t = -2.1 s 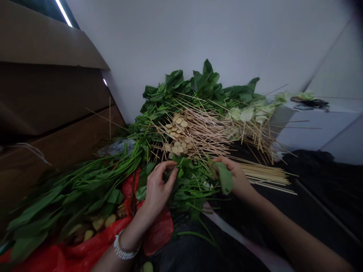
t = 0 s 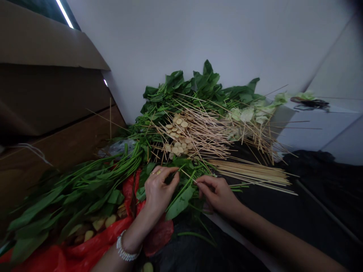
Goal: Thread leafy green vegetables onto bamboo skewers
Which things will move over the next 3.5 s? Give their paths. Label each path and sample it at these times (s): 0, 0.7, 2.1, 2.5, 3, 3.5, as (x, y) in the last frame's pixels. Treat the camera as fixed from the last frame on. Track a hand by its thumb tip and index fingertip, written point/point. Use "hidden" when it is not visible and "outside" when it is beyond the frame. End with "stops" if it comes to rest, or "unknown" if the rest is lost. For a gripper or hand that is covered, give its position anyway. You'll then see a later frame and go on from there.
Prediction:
bamboo skewer: (196, 181) (195, 181) (195, 183) (197, 183) (243, 182) (240, 191)
broad green leaf with stem: (181, 200) (181, 201) (181, 202) (185, 201) (226, 150) (222, 166)
small leafy green sprig: (172, 178) (171, 178) (174, 180) (181, 182) (263, 158) (264, 161)
left hand: (177, 172)/(179, 171) (176, 172)/(179, 171) (179, 175)/(180, 174) (187, 180)/(188, 178) (188, 180)/(192, 174) (188, 184)/(190, 180)
right hand: (197, 184)/(193, 188) (197, 184)/(193, 189) (196, 186)/(192, 191) (196, 184)/(192, 189) (232, 150)/(235, 158) (223, 154)/(225, 165)

